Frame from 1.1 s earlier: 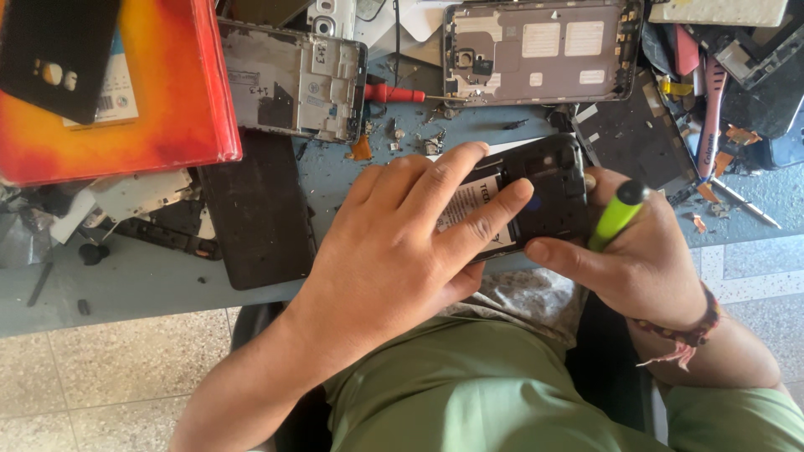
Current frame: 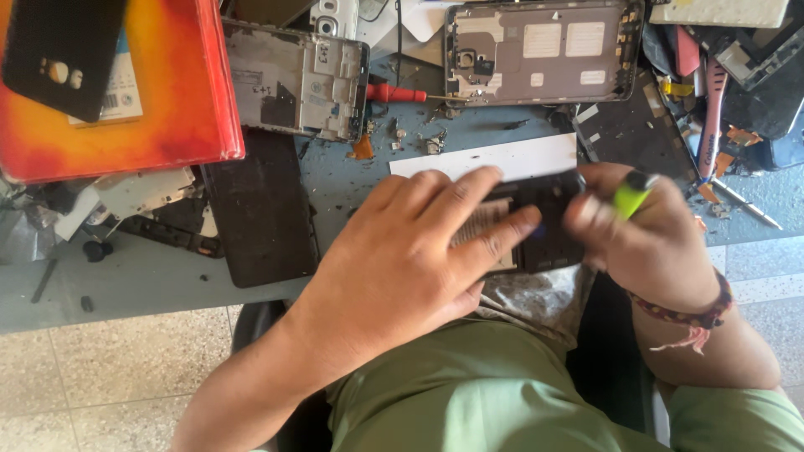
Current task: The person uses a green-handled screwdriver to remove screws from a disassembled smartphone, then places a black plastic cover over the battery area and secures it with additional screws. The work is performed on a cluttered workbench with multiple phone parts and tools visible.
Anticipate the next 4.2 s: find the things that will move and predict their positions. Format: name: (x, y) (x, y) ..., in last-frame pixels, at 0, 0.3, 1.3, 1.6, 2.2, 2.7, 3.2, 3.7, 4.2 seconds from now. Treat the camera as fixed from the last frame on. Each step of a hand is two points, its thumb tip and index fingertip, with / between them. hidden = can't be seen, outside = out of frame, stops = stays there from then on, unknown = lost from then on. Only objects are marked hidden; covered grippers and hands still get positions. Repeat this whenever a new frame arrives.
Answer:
black opened smartphone: (485, 234) (482, 223) (441, 208) stops
green-handled screwdriver: (624, 205) (602, 225) (696, 204) (679, 160) (582, 123) (585, 127) (613, 182) (616, 199) (618, 197)
left hand: (474, 283)/(531, 218) (474, 277)/(521, 203) (464, 259)/(485, 192) (475, 265)/(483, 190) (472, 263)/(484, 193) (472, 262)/(484, 194) (478, 200)/(466, 154) (485, 199)/(479, 185) (485, 198)/(476, 185)
right hand: (571, 212)/(559, 187) (533, 258)/(538, 185) (751, 175)/(686, 190) (751, 163)/(731, 154) (568, 124)/(595, 117) (573, 132)/(599, 127) (626, 193)/(642, 174) (621, 213)/(638, 192) (621, 209)/(640, 192)

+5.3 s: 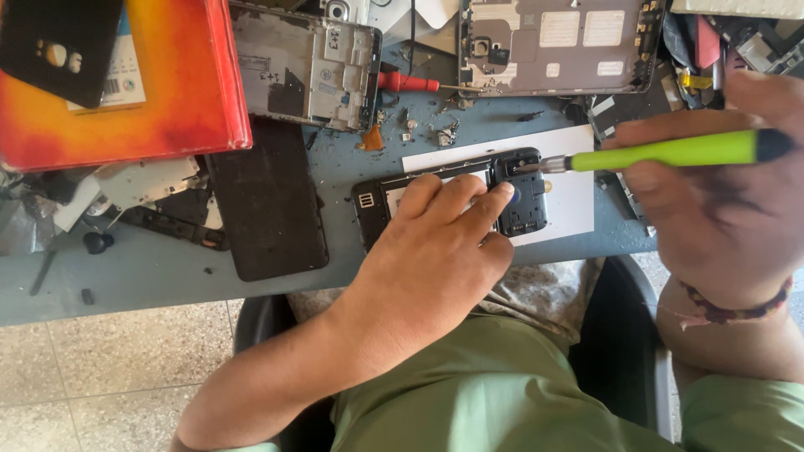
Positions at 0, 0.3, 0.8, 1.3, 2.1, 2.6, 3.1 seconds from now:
green-handled screwdriver: (641, 156) (609, 148) (588, 158) (577, 145) (568, 149) (560, 146) (566, 147)
right hand: (639, 163)/(677, 118) (604, 165)/(689, 85) (577, 165)/(614, 94) (569, 169)/(578, 133) (528, 165)/(555, 137) (536, 171)/(545, 126) (545, 170)/(548, 126)

